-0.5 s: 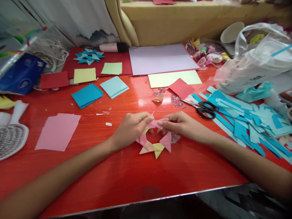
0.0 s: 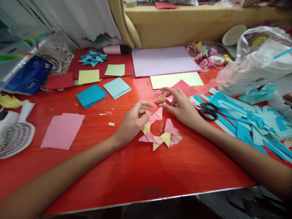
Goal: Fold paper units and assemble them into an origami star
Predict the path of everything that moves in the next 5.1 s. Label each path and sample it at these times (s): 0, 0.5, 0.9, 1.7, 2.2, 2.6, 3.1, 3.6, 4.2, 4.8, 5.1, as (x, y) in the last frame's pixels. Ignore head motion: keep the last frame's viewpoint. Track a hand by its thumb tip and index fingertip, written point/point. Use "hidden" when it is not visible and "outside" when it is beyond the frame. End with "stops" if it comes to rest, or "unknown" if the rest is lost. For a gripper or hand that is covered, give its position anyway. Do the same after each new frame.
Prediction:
pink and yellow origami star ring: (157, 130) (152, 129) (150, 126) (162, 117) (158, 119) (159, 121) (158, 122) stops
peach folded paper unit: (161, 101) (167, 99) (165, 107) (189, 98) (182, 123) (179, 126) (176, 128) (176, 127) (175, 129) stops
left hand: (150, 114)/(153, 109) (156, 114)/(153, 111) (151, 109)/(151, 110) (152, 117)/(156, 112) (154, 123)/(155, 124) (155, 126)/(158, 127) (154, 125)/(158, 127) (154, 126)/(157, 127) stops
right hand: (161, 104)/(161, 91) (167, 99)/(169, 99) (164, 108)/(162, 105) (184, 104)/(186, 99) (177, 124)/(167, 129) (176, 126)/(166, 130) (175, 127)/(164, 134) (175, 124)/(169, 127) (175, 125)/(169, 129) (178, 124)/(167, 130) (178, 124)/(167, 130)

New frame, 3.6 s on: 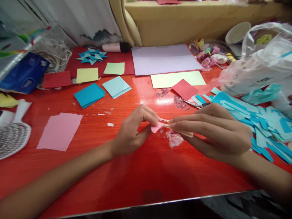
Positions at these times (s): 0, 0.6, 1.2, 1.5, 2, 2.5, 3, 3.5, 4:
peach folded paper unit: (181, 131) (180, 134) (180, 135) (179, 135) (179, 136) (177, 130) (176, 131) (176, 131) (178, 120)
left hand: (156, 128)/(158, 130) (157, 128)/(158, 130) (158, 128)/(158, 130) (158, 128)/(159, 130) (159, 129)/(161, 131) (158, 125)/(159, 126) (159, 127)/(160, 128) (158, 125)/(159, 128) (160, 126)/(162, 123)
right hand: (178, 126)/(172, 129) (177, 128)/(171, 131) (181, 127)/(169, 133) (181, 126)/(169, 132) (180, 127)/(167, 133) (176, 124)/(167, 127) (177, 127)/(164, 128) (175, 126)/(164, 128) (172, 123)/(169, 122)

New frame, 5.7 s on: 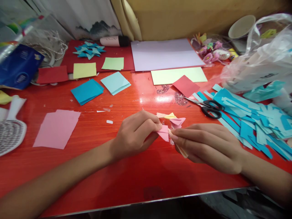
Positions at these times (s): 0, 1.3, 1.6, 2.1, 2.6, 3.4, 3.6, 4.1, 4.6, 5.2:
pink and yellow origami star ring: (167, 125) (164, 124) (164, 124) (165, 125) (163, 127) (167, 122) (163, 124) (159, 129) (160, 131) (149, 115)
peach folded paper unit: (179, 146) (186, 136) (185, 138) (185, 142) (185, 135) (183, 112) (175, 108) (168, 110) (169, 111) (151, 96)
left hand: (160, 130)/(160, 133) (158, 126)/(160, 129) (158, 126)/(160, 129) (159, 127)/(161, 130) (159, 128)/(161, 130) (166, 124)/(160, 124) (164, 109)/(162, 116) (158, 110)/(158, 117) (160, 112)/(159, 119) (143, 96)/(141, 95)
right hand: (174, 140)/(173, 143) (179, 127)/(170, 134) (179, 128)/(170, 135) (176, 132)/(171, 134) (180, 127)/(167, 128) (179, 116)/(177, 119) (175, 107)/(180, 116) (167, 109)/(175, 121) (168, 110)/(174, 122) (167, 108)/(163, 101)

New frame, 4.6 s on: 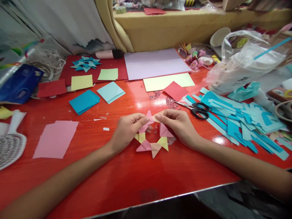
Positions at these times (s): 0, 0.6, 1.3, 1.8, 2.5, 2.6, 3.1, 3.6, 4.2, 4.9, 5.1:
pink and yellow origami star ring: (152, 135) (141, 121) (151, 113) (155, 119) stops
peach folded paper unit: (158, 116) (142, 104) (150, 102) (151, 117) (145, 116) (145, 117) (146, 117) stops
left hand: (150, 118)/(151, 124) (134, 105)/(133, 103) (145, 117)/(142, 105) (150, 124)/(149, 115) (147, 121)/(148, 119) (147, 122)/(148, 120) (148, 122)/(149, 120) (147, 121)/(147, 119) (148, 122)/(147, 122) stops
right hand: (157, 115)/(164, 125) (156, 114)/(154, 107) (165, 108)/(163, 108) (162, 119)/(159, 118) (165, 122)/(157, 120) (165, 122)/(157, 120) (165, 122)/(158, 118) (165, 124)/(157, 122) (166, 122)/(157, 121) (165, 123)/(158, 123) (165, 123)/(158, 123)

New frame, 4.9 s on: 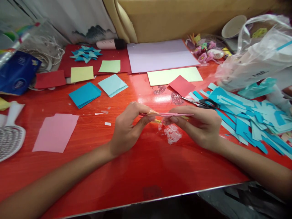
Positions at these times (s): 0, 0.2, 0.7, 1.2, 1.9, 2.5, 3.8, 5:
pink and yellow origami star ring: (162, 116) (162, 116) (162, 116) (164, 116) (163, 117) (162, 118) (164, 122) (161, 135)
peach folded paper unit: (153, 113) (153, 113) (153, 113) (154, 113) (153, 112) (154, 114) (152, 115) (154, 121)
left hand: (154, 117)/(155, 117) (153, 117)/(155, 116) (153, 118)/(155, 118) (154, 117)/(157, 118) (154, 118)/(156, 118) (156, 121)/(158, 121) (156, 120)/(157, 125) (154, 114)/(144, 128)
right hand: (173, 119)/(165, 118) (173, 119)/(165, 118) (171, 118)/(167, 115) (172, 119)/(168, 115) (171, 116)/(166, 117) (171, 119)/(167, 117) (171, 121)/(162, 121) (157, 120)/(162, 130)

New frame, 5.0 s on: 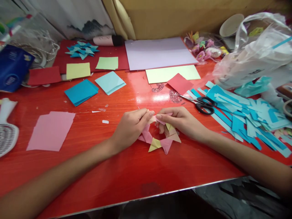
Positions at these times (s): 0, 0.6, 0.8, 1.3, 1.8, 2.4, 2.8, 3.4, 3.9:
pink and yellow origami star ring: (159, 132) (160, 130) (160, 121) (161, 114) (161, 116) (162, 121) (167, 124) (157, 132) (161, 131)
peach folded paper unit: (152, 119) (154, 118) (149, 112) (153, 120) (153, 121) (156, 123) (159, 111) (151, 119) (151, 115)
left hand: (153, 112)/(142, 126) (156, 113)/(149, 124) (156, 117)/(152, 121) (156, 118)/(163, 113) (157, 119)/(165, 115) (160, 123)/(164, 121) (156, 116)/(153, 121) (152, 111)/(148, 121) (157, 114)/(147, 122)
right hand: (155, 118)/(160, 128) (157, 115)/(159, 124) (165, 116)/(162, 114) (172, 116)/(160, 121) (170, 118)/(163, 124) (171, 119)/(161, 121) (169, 109)/(168, 120) (156, 116)/(159, 128) (158, 113)/(159, 125)

